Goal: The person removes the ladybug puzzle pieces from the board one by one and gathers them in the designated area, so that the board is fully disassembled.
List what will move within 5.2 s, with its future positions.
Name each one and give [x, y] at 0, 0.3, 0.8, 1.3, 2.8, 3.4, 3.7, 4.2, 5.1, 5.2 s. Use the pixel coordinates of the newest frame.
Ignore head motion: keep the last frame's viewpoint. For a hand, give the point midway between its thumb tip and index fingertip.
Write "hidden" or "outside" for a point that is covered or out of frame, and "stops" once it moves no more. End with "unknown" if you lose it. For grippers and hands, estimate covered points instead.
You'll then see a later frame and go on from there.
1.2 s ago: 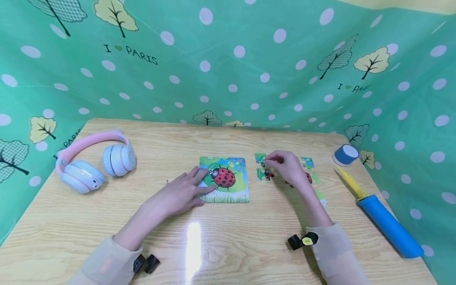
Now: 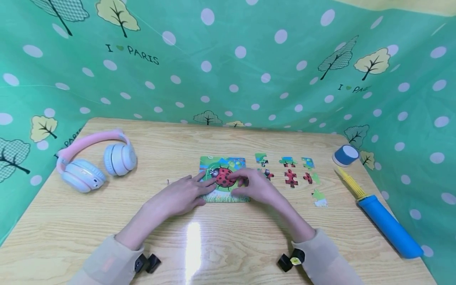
white and green puzzle piece with ladybug legs: [224, 192] [224, 192] [224, 192] [224, 192] [224, 192] [224, 192] [224, 192] [223, 192] [253, 187] [260, 187]
right hand: [226, 187] [223, 190] [224, 191] [224, 192] [224, 191] [223, 192] [223, 191] [225, 186] [255, 182] [262, 183]

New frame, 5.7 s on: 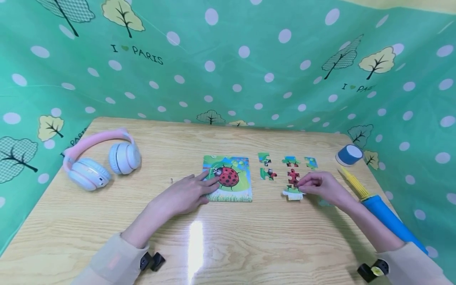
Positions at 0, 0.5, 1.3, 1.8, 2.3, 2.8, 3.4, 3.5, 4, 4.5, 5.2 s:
right hand: [298, 189] [302, 193] [302, 193] [298, 183] [264, 162] [226, 166] [217, 179] [217, 180] [216, 182] [215, 183] [212, 189]

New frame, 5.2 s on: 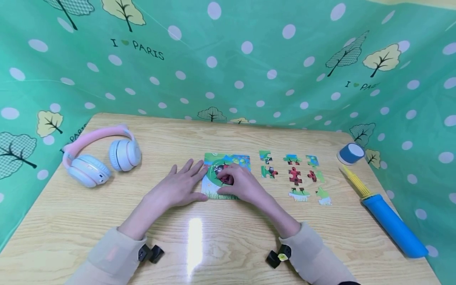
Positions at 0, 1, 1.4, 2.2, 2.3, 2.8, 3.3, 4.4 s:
white and green corner puzzle piece: [212, 187] [212, 187] [213, 187] [214, 186] [215, 187] [239, 184] [267, 185] [273, 189]
right hand: [213, 187] [213, 188] [214, 187] [215, 182] [216, 181] [237, 175] [266, 178] [271, 183]

